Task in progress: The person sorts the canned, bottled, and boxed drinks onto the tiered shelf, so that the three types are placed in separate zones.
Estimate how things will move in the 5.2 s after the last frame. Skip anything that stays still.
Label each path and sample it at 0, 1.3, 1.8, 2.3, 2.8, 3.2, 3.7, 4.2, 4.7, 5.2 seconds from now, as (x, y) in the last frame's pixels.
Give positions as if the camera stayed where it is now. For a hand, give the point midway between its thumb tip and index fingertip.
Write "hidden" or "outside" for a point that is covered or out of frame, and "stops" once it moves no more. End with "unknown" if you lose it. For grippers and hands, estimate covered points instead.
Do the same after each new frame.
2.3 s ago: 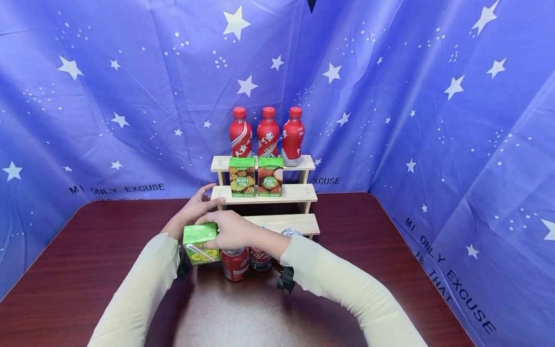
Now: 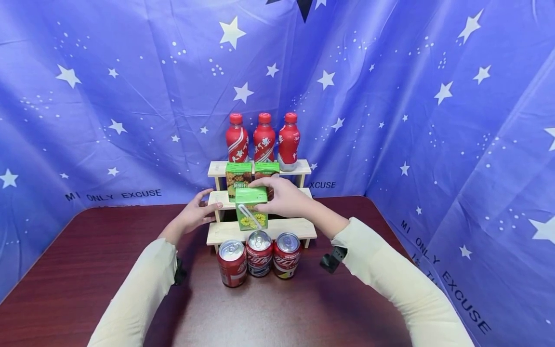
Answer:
green drink carton with yellow flowers and straw: (252, 209) (293, 197) (302, 189) (299, 184) (296, 182) stops
right hand: (254, 199) (297, 186) (307, 178) (304, 172) (301, 171) (300, 169) (301, 168) (302, 167) (311, 173) (312, 190)

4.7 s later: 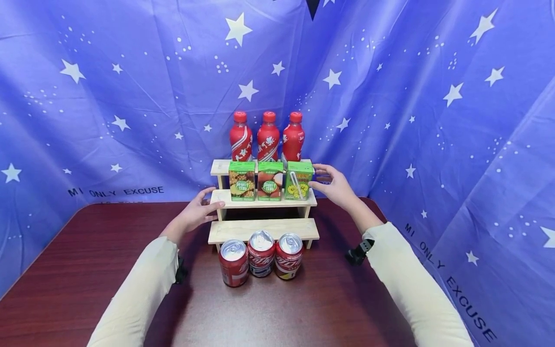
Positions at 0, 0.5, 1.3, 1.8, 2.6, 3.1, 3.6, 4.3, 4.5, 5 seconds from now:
red cola can with yellow patch: (289, 256) (289, 256) (289, 256) (289, 256) (288, 256) (289, 256) (292, 255) (298, 245) (298, 240) (293, 222)
right hand: (315, 174) (316, 191) (304, 236) (298, 252) (293, 250) (291, 251) (294, 250) (302, 239) (301, 233) (295, 215)

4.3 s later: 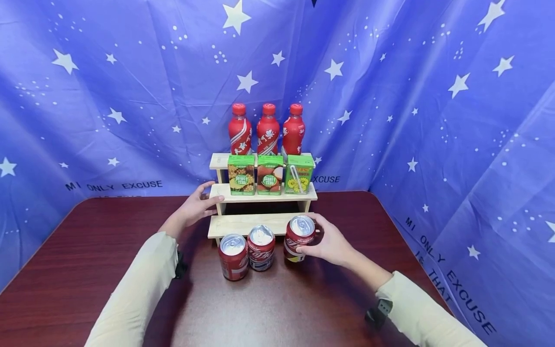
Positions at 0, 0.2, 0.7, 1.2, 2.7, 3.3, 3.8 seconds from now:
red cola can with yellow patch: (298, 239) (298, 234) (293, 217) (280, 208) (250, 212) (242, 210) (239, 210)
right hand: (302, 233) (302, 228) (295, 210) (283, 200) (252, 204) (244, 201) (241, 200)

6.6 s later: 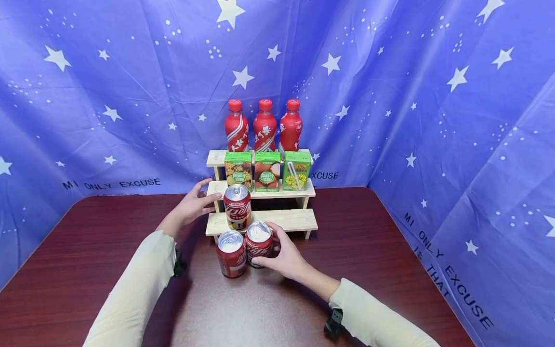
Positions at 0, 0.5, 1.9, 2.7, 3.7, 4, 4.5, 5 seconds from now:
red cola can with dark blue patch: (259, 245) (259, 244) (274, 239) (279, 227) (275, 214) (274, 213) (271, 208) (267, 206)
right hand: (263, 241) (260, 238) (276, 231) (281, 220) (277, 206) (276, 204) (273, 200) (270, 198)

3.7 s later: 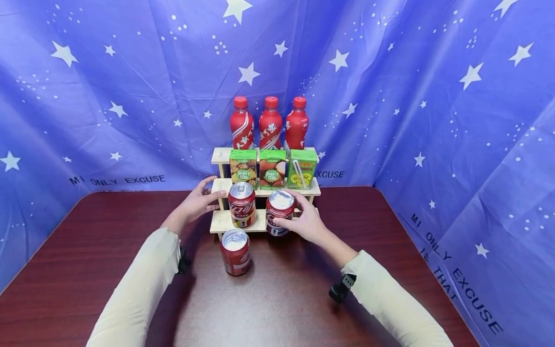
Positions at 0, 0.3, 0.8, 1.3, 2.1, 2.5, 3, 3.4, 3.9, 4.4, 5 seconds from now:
red cola can with dark blue patch: (279, 213) (278, 211) (276, 206) (272, 205) stops
right hand: (282, 204) (281, 203) (278, 198) (275, 197) (274, 196) (279, 195) (288, 209) (284, 225) (265, 244) (252, 247) (239, 246)

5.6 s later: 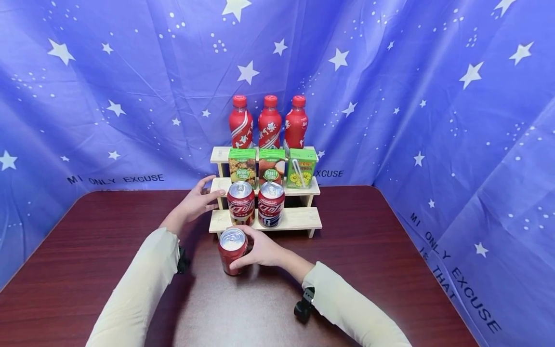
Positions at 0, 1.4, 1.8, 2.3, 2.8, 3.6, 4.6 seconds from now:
red cola can: (233, 252) (257, 251) (272, 246) (289, 239) (308, 220) (307, 208) (300, 203)
right hand: (232, 247) (255, 248) (269, 245) (288, 235) (309, 217) (309, 200) (302, 194)

